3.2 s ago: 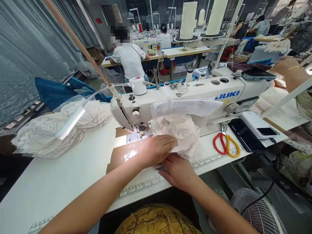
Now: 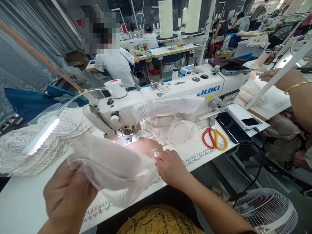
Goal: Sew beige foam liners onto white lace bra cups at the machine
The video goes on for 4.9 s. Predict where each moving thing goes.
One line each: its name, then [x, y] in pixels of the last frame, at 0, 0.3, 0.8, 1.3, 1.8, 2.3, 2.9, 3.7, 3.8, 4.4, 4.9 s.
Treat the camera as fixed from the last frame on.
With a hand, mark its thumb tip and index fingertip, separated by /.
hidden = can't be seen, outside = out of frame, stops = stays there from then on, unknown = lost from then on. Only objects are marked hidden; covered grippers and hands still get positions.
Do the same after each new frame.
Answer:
white lace bra cup with beige liner: [115, 168] [100, 194] [89, 204] [69, 204] [73, 206] [80, 208] [91, 211] [93, 196] [92, 194] [81, 208] [83, 215]
white lace bra cup with beige liner: [115, 172] [98, 201] [84, 219] outside [66, 226] [25, 205] [29, 207] stops
black thread snips: hidden [153, 160] [157, 169] stops
left hand: [92, 163]/[95, 151] [103, 168]/[109, 161] [94, 196]/[100, 171] [10, 212]/[23, 223] [65, 192]/[81, 182] [56, 214]/[64, 186] outside/[81, 224] [78, 200]/[85, 192] [71, 204]/[78, 198] [70, 194]/[79, 197] [66, 194]/[76, 203]
right hand: [155, 167]/[156, 163] [157, 163]/[155, 156] [99, 182]/[101, 173] [68, 184]/[77, 179] [60, 211]/[77, 204] unknown

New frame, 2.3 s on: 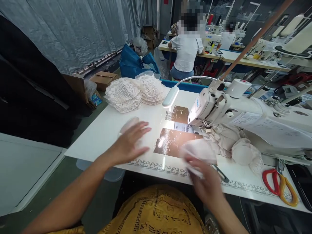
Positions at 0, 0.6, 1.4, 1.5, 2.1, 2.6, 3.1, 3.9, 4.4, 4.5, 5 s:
white lace bra cup with beige liner: [170, 158] [181, 166] [174, 155] [175, 153] [168, 158] [173, 164] [171, 152] [173, 155] [177, 156] [172, 150] [177, 150]
left hand: [147, 149]/[153, 133] [164, 180]/[174, 170] [163, 150]/[166, 147] [162, 150]/[166, 149] [165, 144]/[166, 149] [165, 142]/[165, 152] [170, 161]/[172, 154] [156, 146]/[160, 147] [155, 143]/[173, 149] [169, 156]/[177, 152] [164, 175]/[160, 186]

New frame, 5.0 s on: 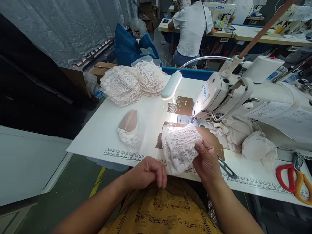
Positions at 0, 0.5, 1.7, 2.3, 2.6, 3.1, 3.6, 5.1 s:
white lace bra cup with beige liner: [179, 147] [166, 161] [187, 157] [187, 122] [194, 126] [193, 115] [193, 113] [142, 139]
left hand: [165, 174]/[161, 186] [169, 167]/[169, 163] [184, 151]/[179, 154] [189, 131]/[186, 136] [191, 135]/[187, 138] [190, 127]/[193, 125] [188, 124]/[192, 123] [131, 122]/[129, 118]
right hand: [193, 143]/[191, 146] [174, 158]/[173, 161] [183, 149]/[184, 154] [202, 134]/[195, 133] [198, 139]/[192, 141] [198, 134]/[191, 128] [199, 135]/[190, 128] [195, 136]/[189, 131]

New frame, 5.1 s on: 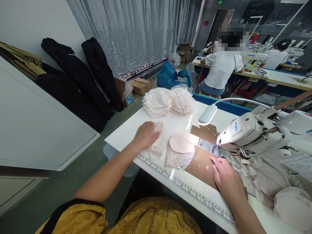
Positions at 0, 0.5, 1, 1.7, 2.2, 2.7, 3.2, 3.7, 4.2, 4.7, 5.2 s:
white lace bra cup with beige liner: [180, 151] [180, 151] [163, 139] [158, 136] stops
white lace bra cup with beige liner: [156, 138] [194, 169] [196, 178] [198, 190] [196, 180] [193, 185] [202, 178] [201, 179] [200, 185] [200, 186] [196, 187]
left hand: [160, 132]/[159, 128] [188, 173]/[192, 164] [171, 151]/[170, 138] [200, 186]/[208, 164] [193, 165]/[194, 170] [185, 154]/[193, 164] [188, 156]/[200, 164] [188, 177]/[190, 171] [206, 186]/[201, 184] [210, 174]/[207, 177] [208, 162]/[199, 166]
right hand: [216, 166]/[210, 159] [196, 171]/[193, 164] unknown

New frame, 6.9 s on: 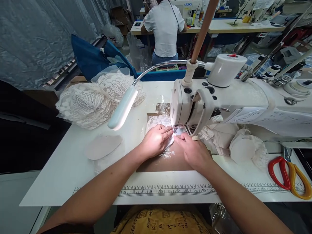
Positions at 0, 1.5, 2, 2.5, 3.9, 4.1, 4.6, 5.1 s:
white lace bra cup with beige liner: [159, 131] [168, 162] [164, 156] [163, 148] [154, 144] [154, 145] [156, 146] [157, 144]
left hand: [171, 137]/[174, 135] [172, 152]/[177, 147] [169, 145]/[175, 136] [168, 149]/[172, 144] [167, 154]/[175, 151] [168, 154]/[176, 151] [166, 153]/[175, 147] [165, 149]/[174, 144]
right hand: [187, 146]/[174, 137] [185, 146]/[176, 142] [186, 143]/[178, 140] [194, 156]/[189, 149] [190, 161]/[177, 154] [189, 159]/[177, 152] [189, 159]/[177, 154] [187, 155]/[178, 153]

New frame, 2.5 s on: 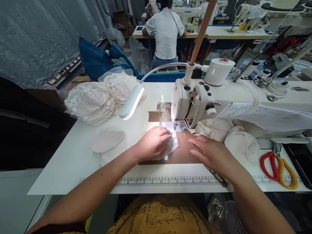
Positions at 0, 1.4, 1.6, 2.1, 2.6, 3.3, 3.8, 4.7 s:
white lace bra cup with beige liner: [164, 143] [156, 140] [155, 140] [157, 142] [158, 140] [158, 127] [157, 124] [162, 144]
left hand: [168, 143]/[172, 139] [168, 149]/[175, 146] [169, 149]/[176, 146] [167, 147]/[175, 142] [166, 144]/[174, 140] [167, 136]/[175, 135] [166, 131]/[173, 128] [169, 143]/[166, 142]
right hand: [193, 150]/[188, 144] [189, 155]/[177, 149] [188, 153]/[177, 147] [188, 154]/[177, 149] [186, 150]/[177, 148] [183, 142]/[174, 136] [183, 140]/[173, 133] [184, 140]/[175, 136]

